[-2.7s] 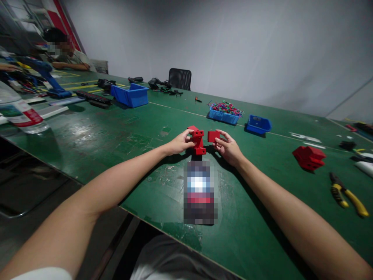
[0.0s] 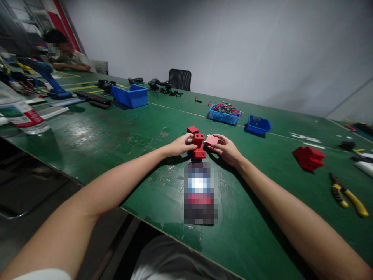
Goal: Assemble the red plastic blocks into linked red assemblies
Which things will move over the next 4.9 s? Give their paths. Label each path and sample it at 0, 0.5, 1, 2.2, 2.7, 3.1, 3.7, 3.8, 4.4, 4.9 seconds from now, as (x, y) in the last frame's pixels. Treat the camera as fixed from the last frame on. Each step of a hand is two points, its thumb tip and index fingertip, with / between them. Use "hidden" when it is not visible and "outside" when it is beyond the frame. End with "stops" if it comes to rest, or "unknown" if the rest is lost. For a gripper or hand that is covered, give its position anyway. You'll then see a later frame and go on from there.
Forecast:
right hand: (211, 145)/(213, 136) (211, 144)/(214, 138) (211, 146)/(215, 140) (211, 146)/(216, 141) (209, 150)/(214, 139) (211, 144)/(214, 136) (220, 143)/(217, 139) (219, 142)/(217, 139) (209, 146)/(210, 142) (207, 149)/(206, 140)

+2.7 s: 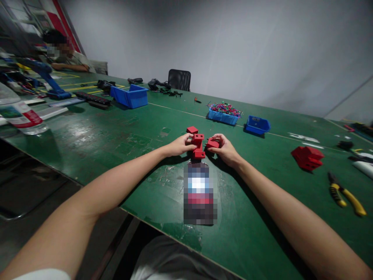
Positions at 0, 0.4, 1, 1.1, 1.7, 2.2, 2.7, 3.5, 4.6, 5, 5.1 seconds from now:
right hand: (208, 150)/(214, 139) (210, 144)/(213, 137) (220, 143)/(216, 139) (218, 142)/(216, 139) (208, 146)/(210, 142) (206, 149)/(205, 141) (204, 144)/(206, 137) (203, 150)/(205, 136) (206, 155)/(206, 141) stops

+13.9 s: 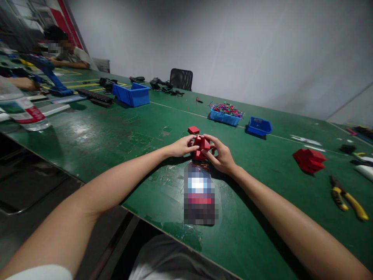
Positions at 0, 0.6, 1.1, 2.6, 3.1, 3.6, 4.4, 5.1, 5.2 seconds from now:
left hand: (201, 148)/(203, 141) (200, 148)/(203, 141) (200, 147)/(203, 139) (202, 142)/(204, 136) (206, 146)/(204, 137) (206, 145)/(203, 136) (194, 145)/(195, 130) (193, 141)/(195, 132) (193, 141)/(195, 132)
right hand: (204, 152)/(203, 137) (205, 152)/(202, 137) (206, 149)/(205, 134) (206, 147)/(200, 142) stops

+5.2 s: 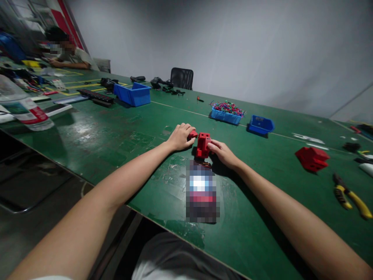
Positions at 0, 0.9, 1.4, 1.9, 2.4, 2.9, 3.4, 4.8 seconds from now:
red plastic block assembly: (203, 145) (203, 145) (203, 147) (203, 146) (204, 144) (204, 143) (200, 138) (201, 139)
flat red plastic block: (207, 143) (207, 143) (207, 144) (207, 143) (208, 141) (207, 141) (203, 136) (205, 137)
flat red plastic block: (193, 134) (193, 137) (196, 140) (198, 138) (207, 140) (215, 142) stops
left hand: (195, 139)/(196, 131) (198, 141)/(195, 136) (200, 145)/(204, 138) (201, 149)/(205, 134) (200, 142)/(204, 132) (201, 144)/(203, 135) (197, 139)/(198, 129) (198, 140)/(200, 129)
right hand: (206, 144)/(200, 142) (207, 145)/(202, 140) (207, 149)/(202, 139) (207, 145)/(202, 139) (207, 144)/(204, 138) (211, 140)/(218, 142) (212, 141)/(214, 135) (214, 139)/(216, 138)

